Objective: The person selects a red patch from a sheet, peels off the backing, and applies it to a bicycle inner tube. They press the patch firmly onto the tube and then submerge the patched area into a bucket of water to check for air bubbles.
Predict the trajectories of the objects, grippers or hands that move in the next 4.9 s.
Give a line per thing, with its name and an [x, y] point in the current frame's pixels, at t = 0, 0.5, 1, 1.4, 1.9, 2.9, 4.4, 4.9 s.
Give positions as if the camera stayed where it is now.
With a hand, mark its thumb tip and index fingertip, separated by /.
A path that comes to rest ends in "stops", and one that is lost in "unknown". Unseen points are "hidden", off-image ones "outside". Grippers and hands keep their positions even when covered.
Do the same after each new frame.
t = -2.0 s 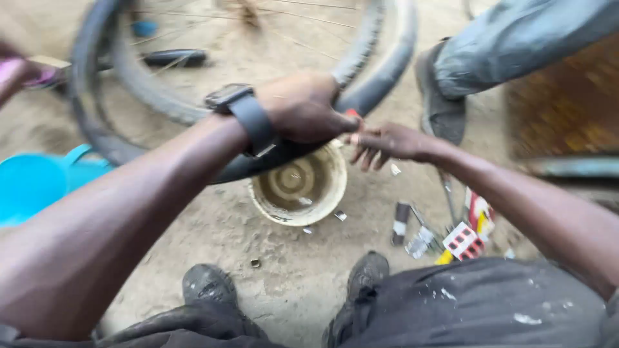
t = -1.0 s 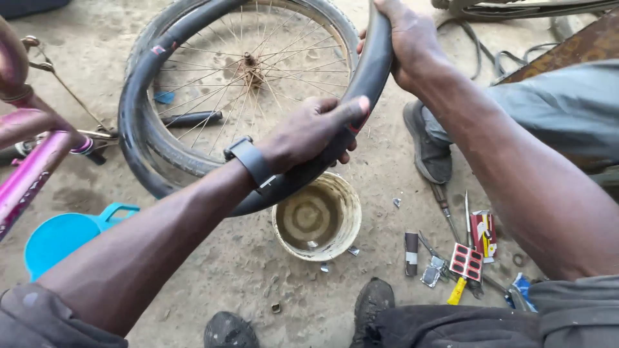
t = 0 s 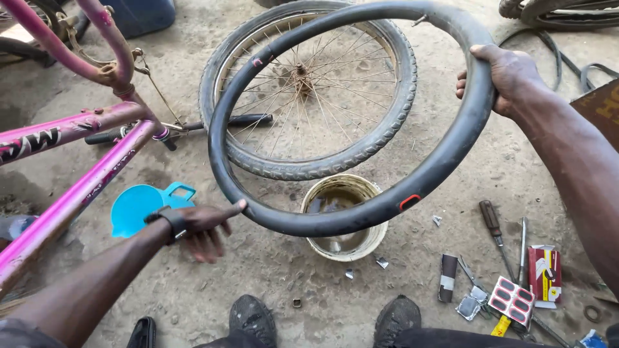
black bicycle inner tube: [387, 206] [349, 193] [352, 195] [340, 223] [337, 128] [337, 135] [333, 137] [331, 132]
left hand: [240, 198]/[229, 227] [227, 98]/[210, 62] [255, 128]/[246, 74] [293, 159]/[285, 112] [338, 189]/[332, 138] [337, 191]/[338, 145] [335, 188]/[331, 146] [329, 185]/[321, 144]
right hand: [478, 48]/[474, 60] [512, 52]/[514, 18] [550, 55]/[550, 34] [424, 119]/[433, 101] [392, 162]/[398, 141] [389, 165]/[394, 146] [389, 171]/[390, 153] [389, 193]/[389, 178]

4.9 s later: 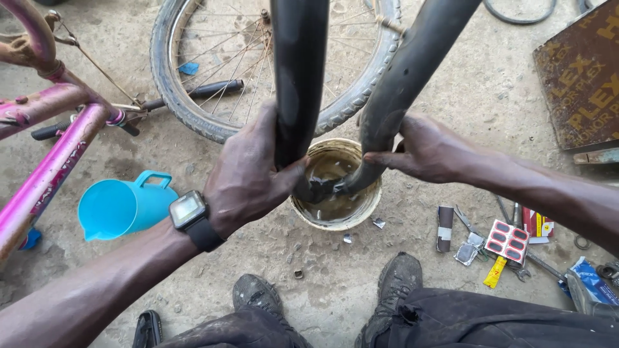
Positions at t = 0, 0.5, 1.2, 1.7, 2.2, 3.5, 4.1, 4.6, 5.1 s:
black bicycle inner tube: [298, 97] [274, 96] [300, 101] [297, 98] [296, 99] [278, 112] [313, 110] [307, 114] [307, 116]
left hand: [303, 162]/[287, 114] [283, 132]/[260, 72] [300, 147]/[287, 94] [300, 144]/[284, 91] [299, 142]/[284, 92] [300, 168]/[281, 125] [313, 191]/[310, 146] [309, 189]/[304, 139] [308, 191]/[302, 139]
right hand: [373, 160]/[372, 142] [366, 169]/[357, 142] [366, 171]/[355, 143] [366, 171]/[355, 142] [366, 170]/[356, 142] [378, 123]/[379, 113] [365, 137]/[367, 100] [365, 138]/[367, 103] [364, 138]/[367, 106]

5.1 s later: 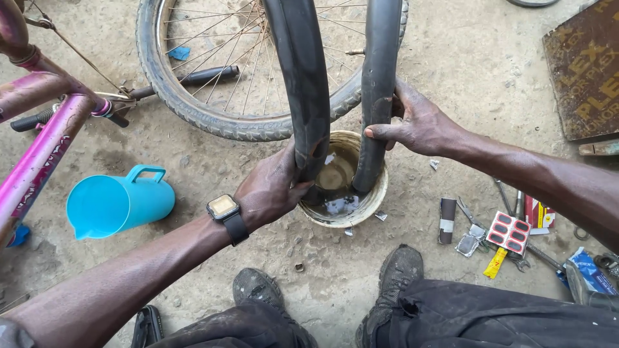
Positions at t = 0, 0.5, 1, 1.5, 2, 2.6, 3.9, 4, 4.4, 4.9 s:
black bicycle inner tube: [309, 106] [307, 108] [306, 109] [305, 111] [305, 111] [304, 110] [299, 107] [291, 106] [270, 113] [241, 123]
left hand: [308, 188]/[303, 132] [311, 186]/[307, 138] [310, 186]/[306, 147] [310, 185]/[304, 142] [311, 186]/[304, 139] [311, 185]/[305, 142] [304, 176]/[290, 109] [302, 175]/[287, 110] [299, 170]/[280, 126] [270, 167]/[262, 90]
right hand: [369, 131]/[373, 96] [368, 133]/[372, 100] [368, 133]/[373, 101] [368, 133]/[372, 100] [367, 134]/[371, 101] [368, 133]/[371, 102] [360, 184]/[350, 152] [359, 181]/[350, 142] [365, 173]/[358, 133] [368, 185]/[359, 160]

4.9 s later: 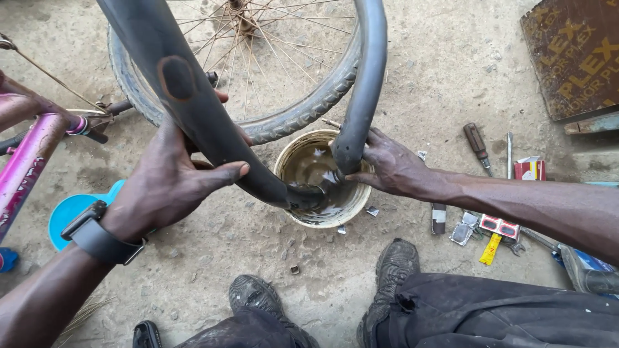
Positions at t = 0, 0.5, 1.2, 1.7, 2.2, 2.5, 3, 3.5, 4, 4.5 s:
black bicycle inner tube: [213, 130] [235, 130] [237, 124] [218, 109] [202, 98] [216, 111] [220, 117] [219, 106] [219, 95] [222, 97]
left hand: [243, 175]/[226, 96] [260, 183]/[256, 107] [261, 177]/[251, 105] [283, 210]/[279, 173] [281, 197]/[280, 166] [272, 203]/[272, 176] [270, 197]/[267, 169] [267, 192]/[261, 158] [259, 183]/[255, 153] [262, 180]/[258, 149]
right hand: [352, 181]/[342, 156] [352, 177]/[342, 142] [353, 175]/[347, 144] [347, 169]/[343, 118] [350, 147]/[353, 122] [355, 77]/[352, 77] [340, 107]/[343, 87] [346, 111]/[348, 88] [349, 123]/[360, 100] [350, 124]/[359, 103]

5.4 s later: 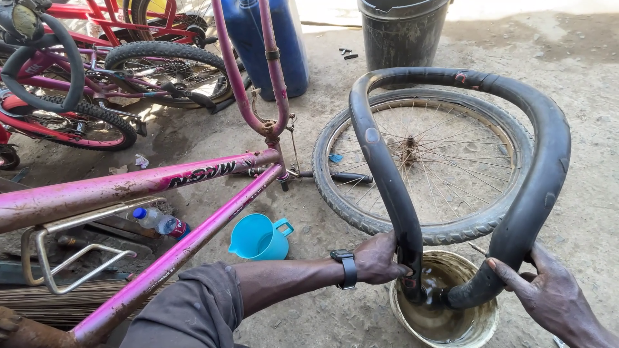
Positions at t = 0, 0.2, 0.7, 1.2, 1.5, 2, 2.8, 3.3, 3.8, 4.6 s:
black bicycle inner tube: [398, 201] [398, 204] [398, 203] [402, 203] [404, 203] [403, 208] [401, 208] [397, 213] [398, 214] [416, 286]
left hand: [406, 271]/[410, 247] [406, 271]/[409, 248] [403, 270]/[408, 244] [416, 272]/[409, 248] [413, 271]/[409, 248] [412, 270]/[409, 246] [416, 271]/[411, 248] [411, 270]/[407, 249] [413, 271]/[406, 249] [380, 248]/[375, 226]
right hand: [494, 268]/[502, 255] [494, 270]/[502, 256] [491, 270]/[499, 257] [486, 269]/[496, 255] [484, 269]/[493, 259] [483, 267]/[492, 256] [479, 274]/[495, 236] [471, 269]/[482, 239] [465, 270]/[480, 236] [507, 245]/[523, 222]

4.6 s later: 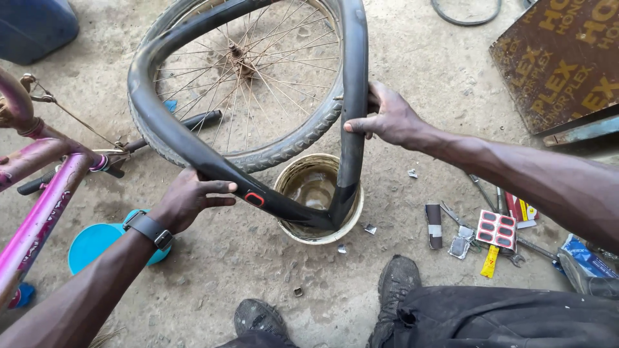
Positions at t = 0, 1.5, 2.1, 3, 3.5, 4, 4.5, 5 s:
black bicycle inner tube: [285, 208] [309, 164] [300, 168] [298, 165] [293, 168] [299, 169] stops
left hand: [236, 189]/[227, 166] [289, 195]/[299, 170] [280, 193]/[294, 169] [277, 193]/[295, 167] [276, 194]/[293, 166] [277, 194]/[292, 167] stops
right hand: [345, 128]/[352, 97] [322, 224]/[332, 221] [342, 192]/[349, 195] [343, 189]/[354, 188] [335, 203]/[335, 196] [355, 193]/[352, 183] [352, 196]/[346, 187] [350, 197]/[346, 190]

